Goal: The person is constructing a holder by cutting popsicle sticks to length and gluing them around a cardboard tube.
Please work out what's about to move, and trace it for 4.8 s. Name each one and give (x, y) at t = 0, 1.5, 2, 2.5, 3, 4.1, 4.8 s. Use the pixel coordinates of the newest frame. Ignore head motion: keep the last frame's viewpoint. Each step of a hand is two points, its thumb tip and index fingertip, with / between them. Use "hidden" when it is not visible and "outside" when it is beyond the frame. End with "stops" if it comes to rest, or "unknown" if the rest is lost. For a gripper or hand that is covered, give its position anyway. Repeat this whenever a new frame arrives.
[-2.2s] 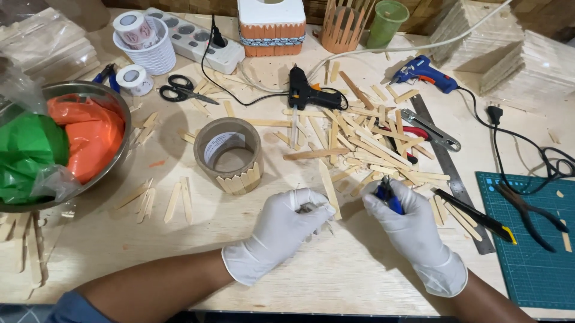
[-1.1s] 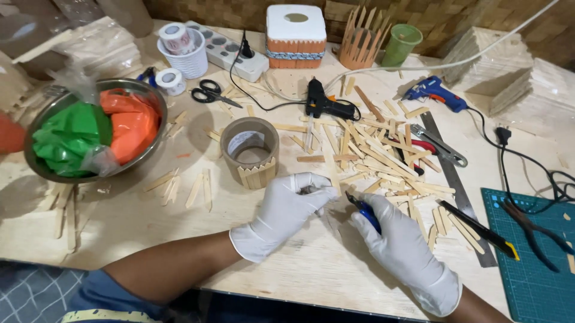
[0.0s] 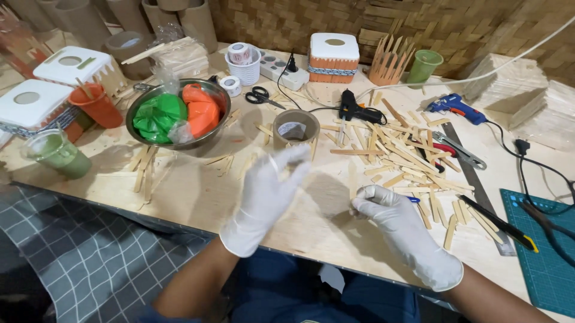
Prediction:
pointed wooden popsicle stick: (353, 182) (336, 143) (329, 147) (327, 146) (326, 148) hidden (322, 152)
cardboard tube with glued sticks: (296, 135) (324, 140) (322, 142) (321, 144) (317, 142) (302, 139) (314, 141)
left hand: (312, 169)/(312, 151) (329, 150)/(321, 137) (329, 143)/(320, 134) (327, 149)/(321, 137) (327, 152)/(318, 142) (315, 161)/(307, 149) (322, 169)/(316, 151)
right hand: (353, 203)/(352, 205) (346, 156)/(350, 151) (342, 161)/(344, 153) (338, 159)/(338, 152) (340, 165)/(337, 158) (333, 170)/(331, 158) (326, 157)/(325, 151)

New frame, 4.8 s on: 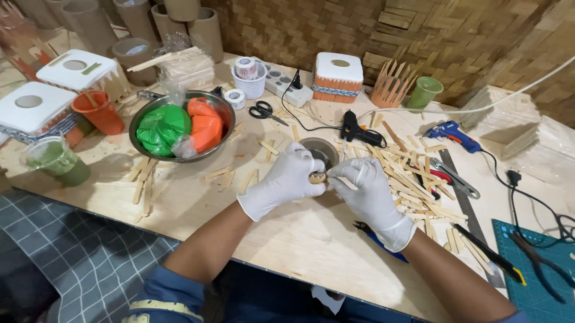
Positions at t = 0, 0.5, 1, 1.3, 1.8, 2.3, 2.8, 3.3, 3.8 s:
pointed wooden popsicle stick: (326, 178) (371, 195) (378, 186) (376, 192) (373, 182) (367, 174) (363, 171) stops
black hot glue gun: (357, 131) (357, 131) (357, 131) (354, 127) (363, 111) (444, 154) (402, 189) stops
left hand: (324, 192)/(319, 173) (347, 193)/(343, 182) (367, 192)/(354, 200) (360, 205)/(361, 204) (358, 197)/(359, 197) (360, 194)/(360, 195) (357, 194)/(356, 190) stops
right hand: (330, 183)/(330, 177) (388, 186)/(390, 189) (415, 151)/(401, 160) (357, 139)/(367, 118) (370, 121)/(365, 112) (430, 169)/(426, 158) (392, 193)/(393, 191) (391, 196)/(391, 194) (388, 190)/(390, 193)

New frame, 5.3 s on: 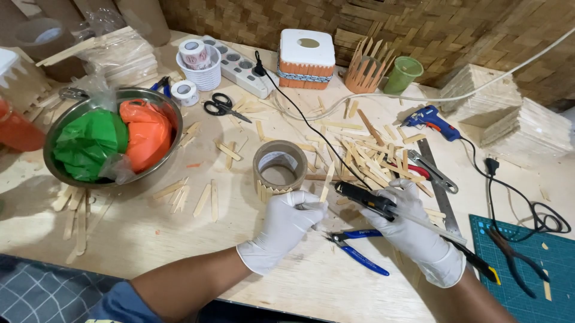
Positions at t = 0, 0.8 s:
pointed wooden popsicle stick: (327, 182) (337, 189)
black hot glue gun: (368, 200) (336, 109)
left hand: (325, 210)/(325, 201) (329, 213)/(333, 218)
right hand: (358, 211)/(368, 203) (340, 124)/(347, 108)

